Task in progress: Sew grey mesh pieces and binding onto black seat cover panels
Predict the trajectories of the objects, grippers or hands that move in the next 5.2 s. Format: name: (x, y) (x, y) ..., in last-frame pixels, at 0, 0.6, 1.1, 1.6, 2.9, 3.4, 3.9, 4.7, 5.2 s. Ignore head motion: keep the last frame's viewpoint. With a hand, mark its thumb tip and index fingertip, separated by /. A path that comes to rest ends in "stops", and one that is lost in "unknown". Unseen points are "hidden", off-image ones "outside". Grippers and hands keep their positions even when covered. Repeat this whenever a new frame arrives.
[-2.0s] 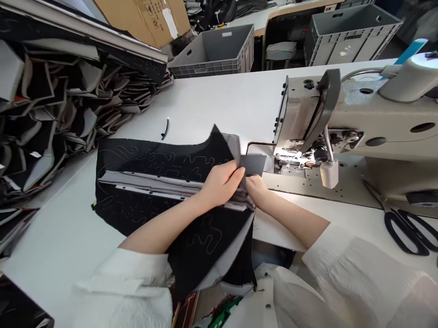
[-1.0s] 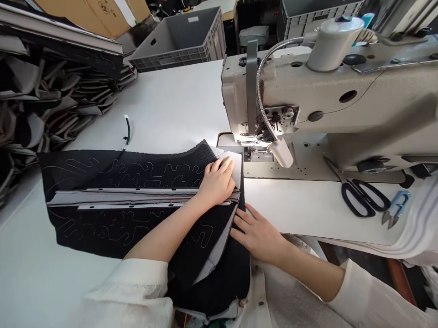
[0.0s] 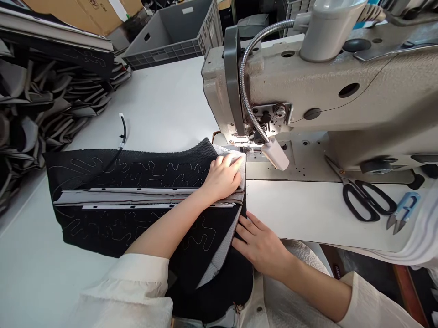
black seat cover panel with orange stripe: (151, 199) (153, 198) (149, 203) (153, 190) (149, 171) (148, 172) (150, 168) (152, 169) (165, 160)
grey mesh-backed fabric piece: (229, 273) (230, 276) (231, 283) (233, 264) (226, 226) (225, 225) (223, 221) (223, 226) (217, 225)
left hand: (237, 172)/(242, 157) (240, 169)/(243, 158) (232, 194)/(238, 187) (237, 173)/(239, 174) (237, 162)/(242, 158) (237, 163)/(242, 158) (238, 167)/(244, 159) (244, 176)/(241, 159) (229, 185)/(238, 164)
right hand: (240, 243)/(230, 237) (244, 243)/(233, 235) (243, 255)/(230, 241) (244, 238)/(234, 229) (252, 169)/(245, 161) (252, 170)/(247, 166) (256, 165)/(248, 158) (257, 177)/(246, 173) (247, 215)/(234, 211)

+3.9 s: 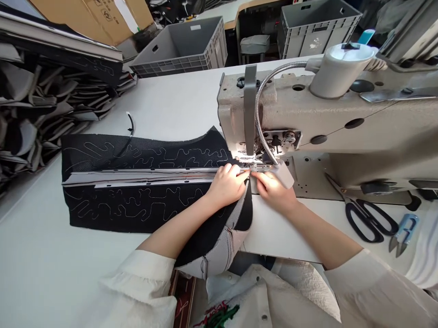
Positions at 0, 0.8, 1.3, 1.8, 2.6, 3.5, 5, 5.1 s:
black seat cover panel with orange stripe: (155, 179) (157, 181) (172, 173) (166, 173) (160, 173) (169, 173) (169, 159) (169, 157)
grey mesh-backed fabric piece: (226, 237) (225, 243) (220, 242) (224, 229) (220, 233) (225, 219) (239, 182) (240, 182)
left hand: (242, 181)/(248, 173) (248, 190)/(245, 173) (233, 200)/(242, 178) (237, 190)/(245, 170) (239, 188)/(244, 170) (239, 195)/(247, 174) (231, 185)/(244, 173) (230, 184)/(245, 174)
right hand: (260, 180)/(252, 172) (261, 192)/(250, 187) (251, 232)/(238, 227) (252, 218)/(237, 211) (252, 178)/(246, 169) (248, 222)/(236, 217) (230, 226)/(228, 194) (228, 226)/(228, 193)

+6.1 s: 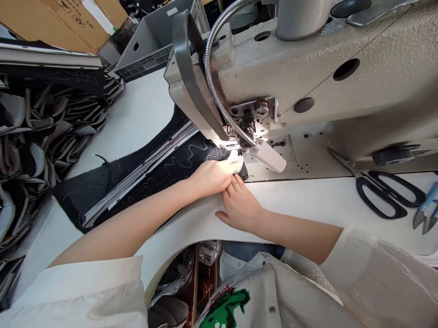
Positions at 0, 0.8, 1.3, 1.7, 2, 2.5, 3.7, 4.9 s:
black seat cover panel with orange stripe: (145, 171) (141, 190) (146, 193) (139, 208) (132, 225) (130, 238) (151, 233) outside
grey mesh-backed fabric piece: (238, 164) (233, 161) (174, 99) (169, 91) (173, 97) (168, 103) (195, 148) (20, 151)
left hand: (225, 174)/(238, 166) (221, 172)/(236, 169) (223, 163)/(239, 160) (225, 160)/(237, 156) (228, 163)/(236, 159) (224, 159)/(228, 163) (151, 191)/(144, 191) (68, 299)/(90, 285)
right hand: (215, 212)/(221, 183) (217, 208)/(220, 183) (215, 197)/(217, 176) (218, 193)/(216, 184) (219, 194)/(212, 194) (218, 202)/(211, 202) (211, 204)/(205, 202) (221, 203)/(210, 197)

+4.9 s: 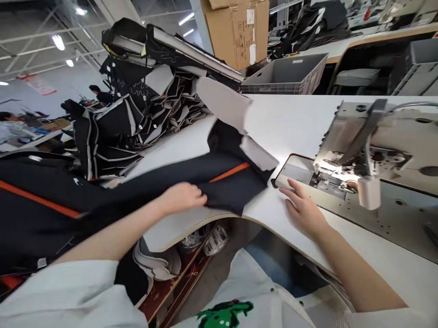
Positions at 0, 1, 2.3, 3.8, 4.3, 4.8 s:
black seat cover panel with orange stripe: (164, 182) (186, 199) (227, 152) (234, 146) (232, 154) (253, 146)
grey mesh-backed fabric piece: (229, 114) (255, 153) (267, 173) (247, 195) (249, 200) (265, 197)
left hand: (194, 187)/(198, 189) (234, 176)/(235, 165) unknown
right hand: (286, 200)/(278, 191) (253, 206)/(253, 188) (264, 223)/(260, 198) (261, 192)/(262, 173) (298, 209)/(290, 199) (315, 198)/(310, 187)

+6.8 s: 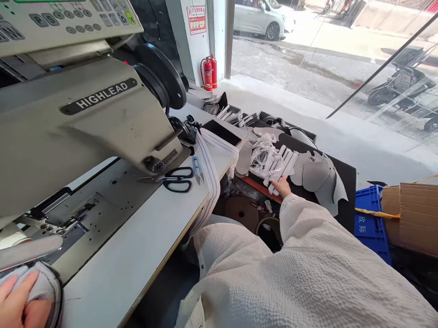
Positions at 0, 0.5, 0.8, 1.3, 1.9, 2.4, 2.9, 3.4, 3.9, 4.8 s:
white binding strip with black edge: hidden hidden (275, 181) (156, 266) outside outside outside outside outside outside
right hand: (274, 180)/(279, 179) (270, 179)/(276, 179) (275, 176)/(277, 178) outside outside (71, 299)/(55, 300) (79, 303)/(94, 297) (79, 303)/(93, 297) (84, 300)/(95, 296) (85, 299)/(92, 299)

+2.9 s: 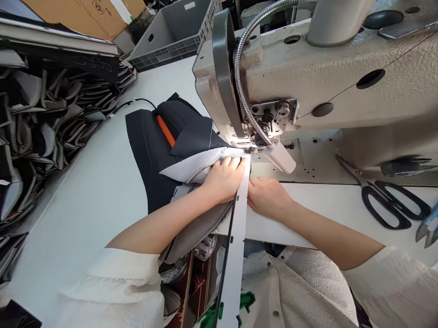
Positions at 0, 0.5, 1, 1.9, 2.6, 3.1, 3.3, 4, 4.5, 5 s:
black seat cover panel with orange stripe: (162, 150) (159, 148) (159, 152) (158, 146) (158, 148) (157, 147) (157, 143) (146, 142) (155, 150) (143, 177)
grey mesh-backed fabric piece: (200, 205) (201, 204) (201, 204) (199, 194) (199, 188) (199, 176) (201, 179) (197, 186) (200, 170) (203, 183)
white binding strip with black edge: (236, 237) (236, 238) (247, 234) (250, 226) (248, 232) (227, 226) (194, 185) (185, 169) (206, 195) (234, 213)
left hand: (238, 175)/(244, 160) (238, 173)/(245, 159) (237, 173)/(243, 159) (239, 175)/(245, 157) (240, 176)/(245, 160) (238, 177)/(246, 163) (229, 167)/(239, 159) (228, 165)/(236, 164) (232, 176)/(243, 167) (242, 189)/(247, 173)
right hand: (249, 192)/(251, 195) (248, 192)/(251, 195) (250, 193)/(253, 196) (251, 193)/(251, 196) (255, 190)/(254, 196) (249, 182)/(245, 173) (244, 186)/(238, 173) (195, 241)/(182, 226) (181, 230)/(183, 220) (219, 241)/(213, 238)

